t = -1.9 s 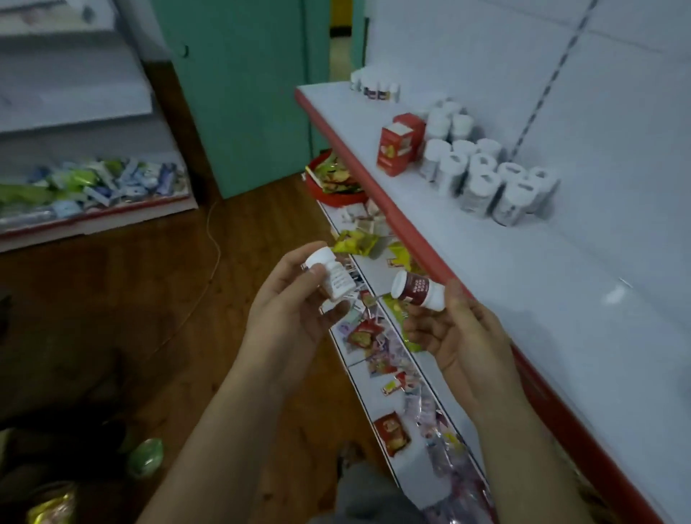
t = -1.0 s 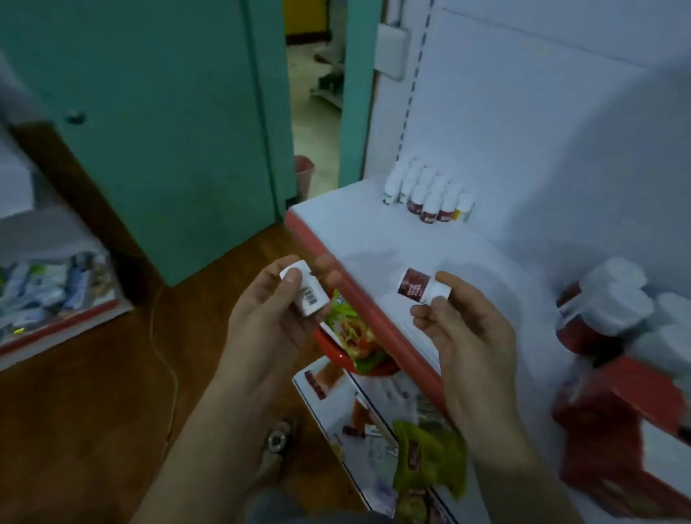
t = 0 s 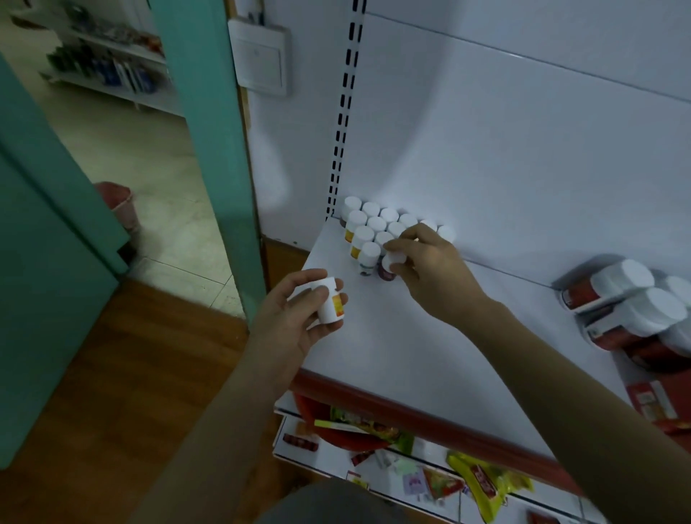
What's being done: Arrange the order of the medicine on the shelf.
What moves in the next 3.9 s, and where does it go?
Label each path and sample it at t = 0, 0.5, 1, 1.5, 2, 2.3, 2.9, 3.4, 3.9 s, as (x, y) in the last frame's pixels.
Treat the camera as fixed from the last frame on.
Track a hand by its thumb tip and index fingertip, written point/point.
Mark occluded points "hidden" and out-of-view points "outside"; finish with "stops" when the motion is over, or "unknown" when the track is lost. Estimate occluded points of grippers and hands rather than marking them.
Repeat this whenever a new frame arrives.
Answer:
small white bottle with yellow label: (327, 300) (366, 292) (416, 299) (411, 268) (411, 270) (410, 270) (409, 271) (409, 271) hidden
red medicine box: (661, 403) (661, 403) (661, 403) (661, 403) (661, 403) (661, 403) (661, 403) outside outside
left hand: (324, 290)/(327, 275) (356, 285)/(351, 250) (363, 292)/(368, 276) (370, 274)/(360, 255) (370, 269)/(356, 253) (371, 271)/(355, 243) (372, 310)/(366, 300) outside outside
right hand: (402, 267)/(392, 247) (399, 271)/(391, 248) (420, 293)/(426, 280) (414, 274)/(415, 257) (403, 279)/(425, 265) (399, 277)/(431, 253) (622, 361)/(647, 349) outside outside

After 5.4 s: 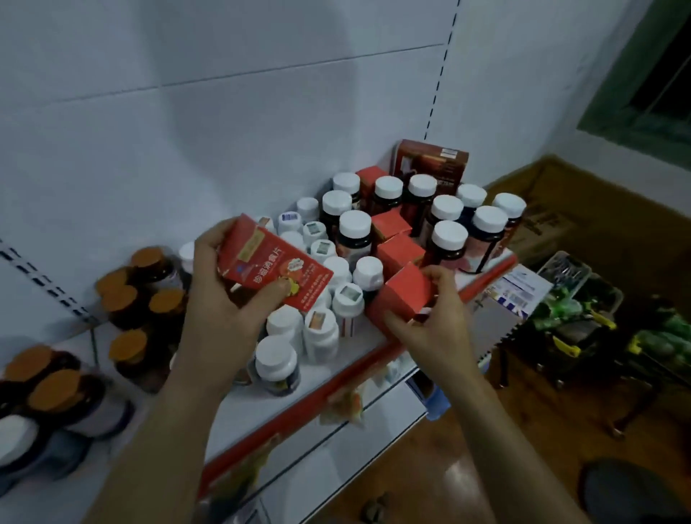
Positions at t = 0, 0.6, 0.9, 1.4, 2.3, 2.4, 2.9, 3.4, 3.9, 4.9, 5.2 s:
red medicine box: (275, 266) (269, 246) (231, 253) (266, 228) (320, 268) (326, 272) hidden hidden hidden hidden hidden
white bottle with green label: hidden hidden hidden (375, 230) (265, 290) (209, 315) outside hidden hidden hidden hidden
white bottle with blue label: hidden hidden (333, 271) (346, 208) (131, 267) outside hidden hidden hidden hidden hidden
left hand: (283, 280)/(245, 223) (271, 258)/(225, 216) (236, 265)/(183, 221) (269, 241)/(219, 204) (95, 253)/(136, 247) outside/(25, 314) unknown
right hand: (380, 309)/(417, 273) (343, 260)/(338, 242) (349, 267)/(306, 261) (369, 200)/(340, 182) (300, 265)/(287, 221) (248, 305)/(231, 275) outside unknown

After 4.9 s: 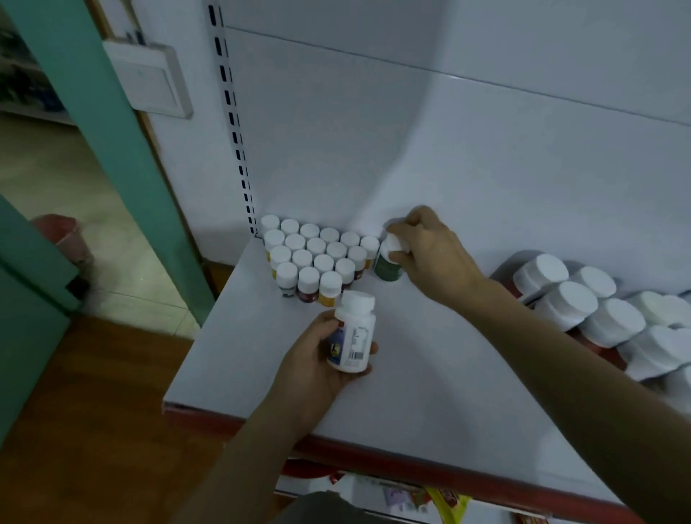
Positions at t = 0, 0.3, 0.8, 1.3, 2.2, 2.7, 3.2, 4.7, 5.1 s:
white bottle with blue label: (352, 332) (361, 333) (436, 268) (424, 265) (426, 262) (426, 262) hidden hidden hidden
tall white bottle with red label: (534, 278) (534, 278) (534, 278) (534, 278) (535, 281) outside outside outside outside
tall white bottle with red label: (564, 308) (564, 308) (564, 308) (564, 308) (572, 325) outside outside outside outside
left hand: (336, 324)/(355, 313) (356, 348)/(360, 315) (389, 360)/(393, 326) (386, 360)/(389, 330) (534, 305)/(531, 262) outside outside outside outside
right hand: (399, 254)/(393, 228) (388, 261)/(391, 235) (452, 271)/(440, 245) (429, 261)/(427, 235) (584, 323)/(595, 283) outside outside outside outside

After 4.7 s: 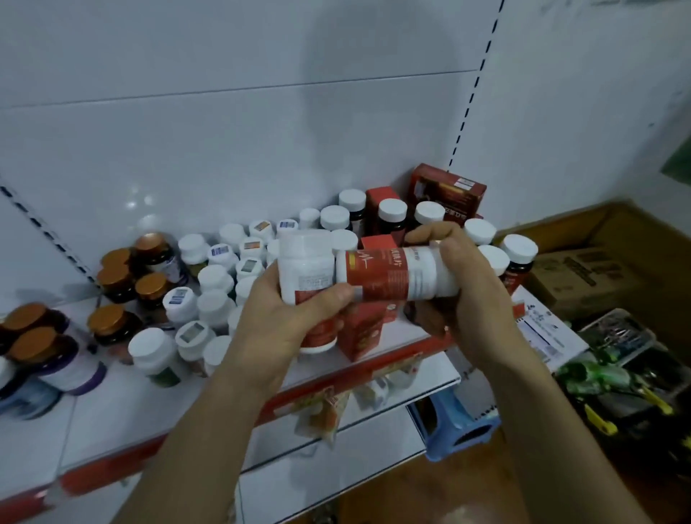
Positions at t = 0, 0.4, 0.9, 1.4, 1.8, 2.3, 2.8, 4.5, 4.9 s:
tall white bottle with red label: (309, 290) (308, 216) (304, 201) (342, 194) (377, 185) hidden hidden hidden hidden
tall white bottle with red label: (396, 273) (383, 199) (417, 202) (412, 235) (412, 235) hidden hidden hidden hidden
white bottle with sunflower label: hidden hidden hidden hidden hidden (279, 345) (213, 336) hidden hidden
white bottle with orange label: hidden (314, 327) (314, 327) (314, 327) (314, 327) (314, 327) (303, 308) hidden outside
left hand: (349, 287)/(339, 256) (343, 206)/(338, 203) (311, 192)/(307, 186) (345, 217)/(325, 175) (288, 245)/(292, 226) (292, 336)/(266, 312) (197, 335)/(189, 314) unknown
right hand: (436, 242)/(408, 253) (402, 170)/(392, 179) (412, 206)/(407, 193) (386, 166)/(374, 151) (367, 171)/(362, 163) (318, 272)/(306, 262) (304, 307)/(298, 286) unknown

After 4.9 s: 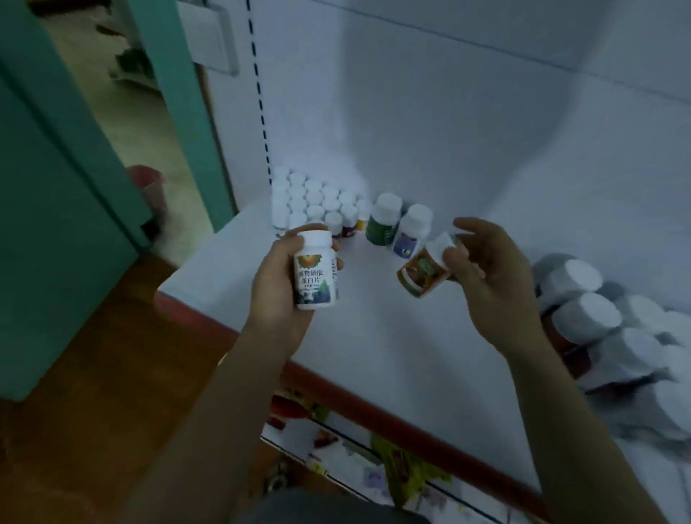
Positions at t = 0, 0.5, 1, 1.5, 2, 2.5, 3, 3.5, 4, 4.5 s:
white bottle with sunflower label: (314, 270) (335, 274) (333, 276) (346, 291) (387, 246) stops
white bottle with orange label: (428, 267) (448, 245) (440, 244) stops
tall white bottle with red label: (566, 283) (566, 283) (566, 283) (566, 283) (566, 283) (566, 283) (566, 283) (547, 275) outside outside
tall white bottle with red label: (579, 323) (579, 323) (579, 323) (579, 323) (579, 323) (579, 323) (579, 323) (662, 319) outside hidden
left hand: (306, 241)/(326, 232) (332, 244)/(350, 241) (330, 245)/(348, 244) (325, 242)/(347, 237) (339, 289)/(342, 274) (338, 292)/(342, 276) (455, 316)/(477, 290) (547, 293)/(552, 242) outside unknown
right hand: (448, 247)/(453, 229) (457, 242)/(450, 223) (449, 242)/(447, 228) (353, 262)/(355, 242) (381, 244)/(381, 219) (383, 243)/(386, 207) (569, 324)/(606, 302) (673, 324)/outside outside unknown

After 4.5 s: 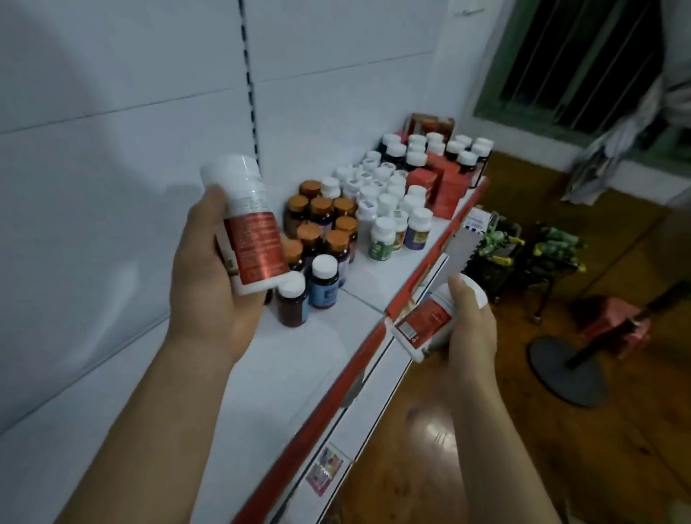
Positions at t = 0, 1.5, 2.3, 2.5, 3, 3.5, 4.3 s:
tall white bottle with red label: (246, 225) (451, 134) hidden hidden hidden hidden hidden
tall white bottle with red label: (437, 318) (463, 184) (461, 181) (461, 181) (461, 181) hidden hidden
white bottle with blue label: hidden hidden (402, 199) (396, 202) (382, 171) outside hidden
white bottle with blue label: hidden hidden (424, 194) (424, 189) (408, 157) (218, 441) hidden
left hand: (231, 193)/(264, 197) (451, 134)/(444, 119) (396, 184)/(392, 181) (393, 203)/(385, 189) (358, 169)/(353, 168) outside unknown
right hand: (453, 276)/(449, 280) (465, 183)/(462, 166) (422, 196)/(410, 181) (420, 193)/(411, 176) (421, 140)/(408, 146) (209, 440)/(179, 409) unknown

